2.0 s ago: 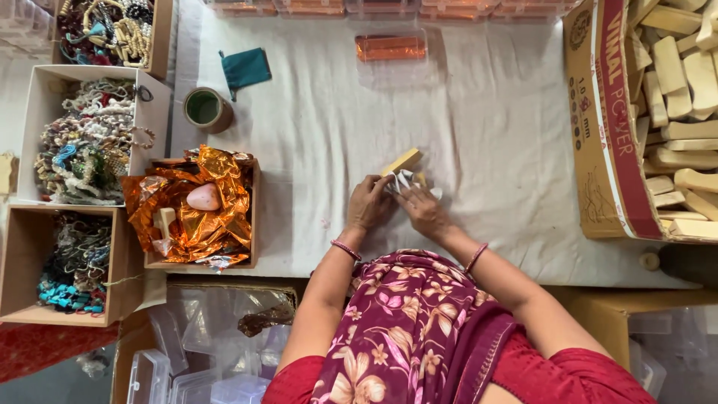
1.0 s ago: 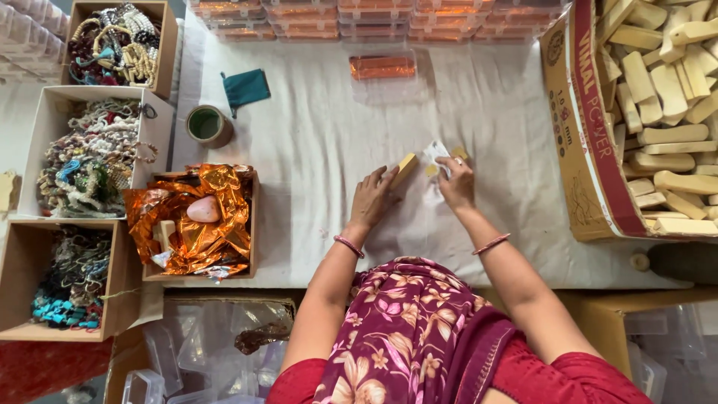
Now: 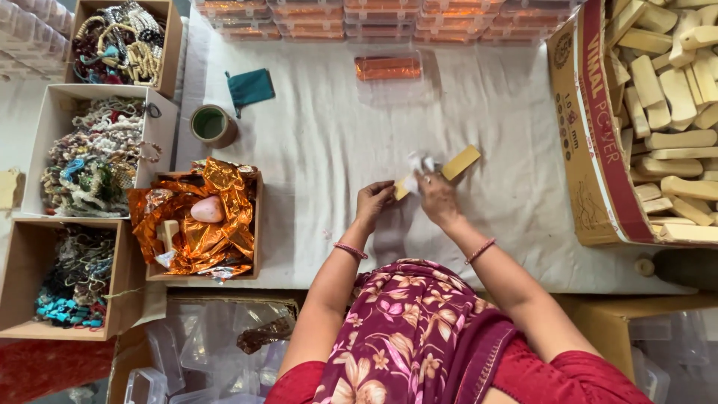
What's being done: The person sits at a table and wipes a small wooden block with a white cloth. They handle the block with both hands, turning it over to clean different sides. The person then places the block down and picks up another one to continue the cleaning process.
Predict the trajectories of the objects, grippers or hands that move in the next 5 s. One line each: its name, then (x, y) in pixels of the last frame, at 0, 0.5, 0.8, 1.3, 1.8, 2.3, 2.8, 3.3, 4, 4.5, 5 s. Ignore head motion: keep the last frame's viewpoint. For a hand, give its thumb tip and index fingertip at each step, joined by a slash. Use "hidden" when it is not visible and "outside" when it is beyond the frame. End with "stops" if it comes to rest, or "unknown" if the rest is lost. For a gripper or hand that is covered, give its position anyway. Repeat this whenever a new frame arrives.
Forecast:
small pale wooden block: (406, 185) (410, 181) (395, 166) (396, 167) (396, 167) (396, 167) (394, 163) (401, 167) (394, 178) (403, 172) (417, 169)
small pale wooden block: (460, 163) (460, 163) (454, 167) (422, 187) (410, 194) (409, 197) (413, 180) (439, 177) (439, 177) (434, 176) (419, 187)
white wiping cloth: (418, 168) (398, 187) (471, 144) (406, 192) (429, 174) (421, 176) (426, 162) (390, 178) (403, 157) (455, 160) (435, 167)
left hand: (392, 188)/(394, 183) (388, 187)/(390, 182) (385, 183)/(383, 176) (397, 207)/(399, 177) (402, 211)/(398, 179) (390, 204)/(394, 176) (387, 187)/(388, 165) (387, 200)/(377, 166) (388, 196)/(373, 167) (395, 193)/(375, 161) (410, 201)/(405, 175)
right hand: (422, 190)/(407, 173) (408, 197)/(400, 191) (465, 157)/(464, 142) (418, 208)/(407, 200) (430, 195)/(420, 183) (413, 202)/(412, 198) (426, 183)/(426, 176) (401, 195)/(387, 189) (402, 181)/(392, 173) (446, 182)/(452, 155) (427, 176)/(429, 167)

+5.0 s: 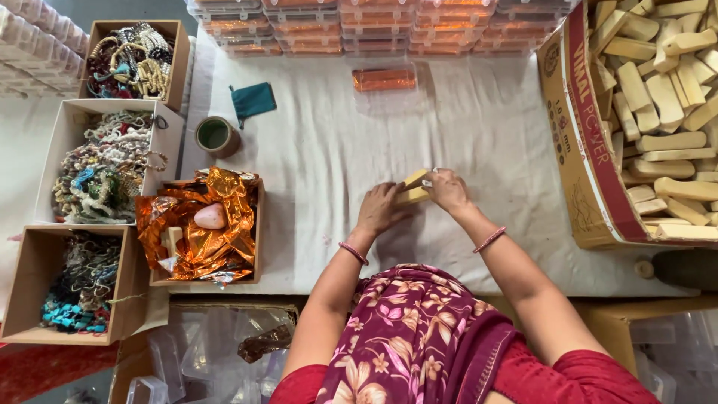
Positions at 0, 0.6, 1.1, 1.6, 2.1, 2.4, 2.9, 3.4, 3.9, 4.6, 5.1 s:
small pale wooden block: (413, 180) (396, 197) (410, 191) (395, 196) (404, 187) (407, 189) (393, 200) (389, 199) (404, 186) (393, 198) (390, 189)
small pale wooden block: (413, 195) (397, 202) (411, 192) (395, 199) (405, 192) (410, 192) (394, 203) (391, 203) (406, 187) (392, 199) (388, 192)
white wiping cloth: (431, 178) (403, 182) (397, 194) (418, 179) (418, 178) (395, 195) (408, 174) (401, 178) (385, 191) (402, 184) (405, 180)
left hand: (407, 210)/(401, 185) (392, 208)/(384, 191) (393, 215)/(378, 175) (400, 212)/(379, 174) (400, 200)/(392, 188) (383, 197)/(395, 199) (381, 197)/(395, 204) (381, 195)/(384, 206) (374, 195)/(384, 201) (383, 194)/(392, 198) (389, 208)/(375, 171)
right hand: (423, 187)/(425, 179) (399, 213)/(393, 193) (381, 235)/(382, 201) (395, 207)/(406, 178) (419, 193)/(422, 178) (387, 228)/(383, 195) (391, 208)/(397, 178) (392, 212)/(393, 179) (382, 231)/(375, 197) (396, 210)/(394, 188) (406, 197)/(398, 185)

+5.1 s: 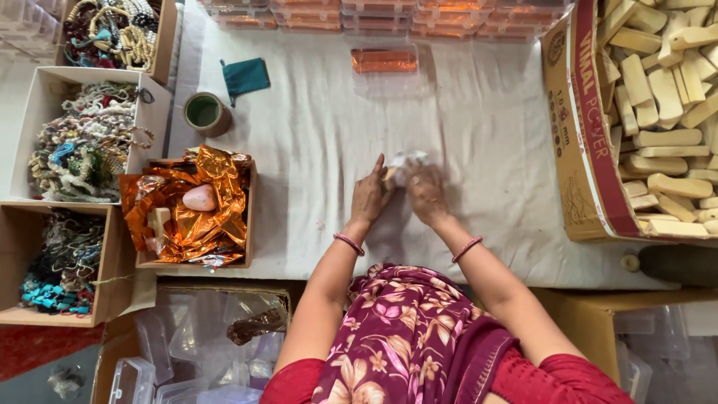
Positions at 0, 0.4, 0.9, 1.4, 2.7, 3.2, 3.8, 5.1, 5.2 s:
small pale wooden block: (395, 174) (396, 177) (399, 180) (414, 177) (400, 188) (411, 175) (411, 176) (401, 183) (413, 173)
small pale wooden block: (396, 180) (398, 183) (399, 187) (417, 182) (402, 193) (416, 179) (415, 179) (403, 188) (416, 175)
white wiping cloth: (411, 165) (401, 172) (418, 165) (399, 184) (408, 170) (396, 181) (393, 181) (420, 160) (400, 176)
left hand: (392, 192)/(379, 154) (393, 194)/(380, 161) (391, 194)/(385, 163) (381, 205)/(382, 163) (394, 182)/(402, 187) (386, 185)/(397, 189) stops
right hand: (411, 182)/(402, 169) (410, 188)/(400, 178) (421, 177)/(413, 166) (410, 196)/(395, 191) (406, 190)/(398, 177) (385, 227)/(385, 189) (387, 223)/(388, 184) (403, 192)/(413, 160) (389, 220)/(389, 182)

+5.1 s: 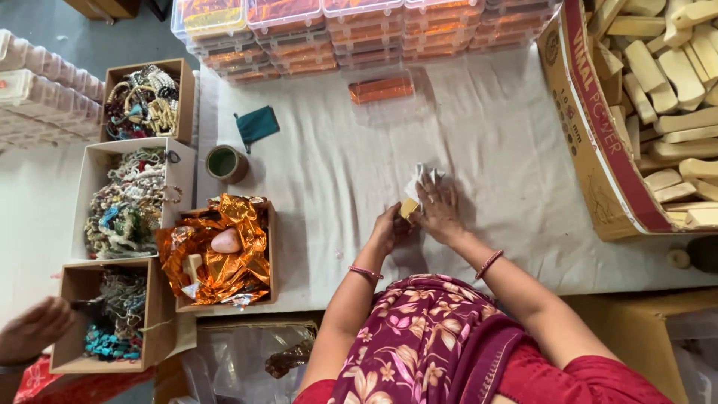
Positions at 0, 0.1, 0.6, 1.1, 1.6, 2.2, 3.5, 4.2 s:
small pale wooden block: (411, 205) (420, 194) (417, 200) (420, 193) (415, 198) (408, 204) (420, 186) (408, 165)
small pale wooden block: (413, 210) (424, 196) (421, 207) (425, 196) (418, 202) (410, 209) (429, 191) (414, 171)
white wiping cloth: (423, 182) (405, 198) (430, 174) (408, 197) (417, 190) (417, 187) (424, 175) (413, 171)
left hand: (398, 205)/(409, 213) (397, 204)/(406, 212) (402, 203)/(406, 203) (399, 217)/(389, 184) (408, 219)/(391, 186) (407, 218)/(400, 188) (424, 206)/(423, 182) (397, 181)/(412, 172)
right hand: (410, 213)/(417, 182) (398, 242)/(394, 205) (431, 184)/(433, 171) (399, 237)/(396, 204) (403, 223)/(405, 192) (410, 224)/(407, 197) (427, 162)/(420, 177) (392, 206)/(398, 178)

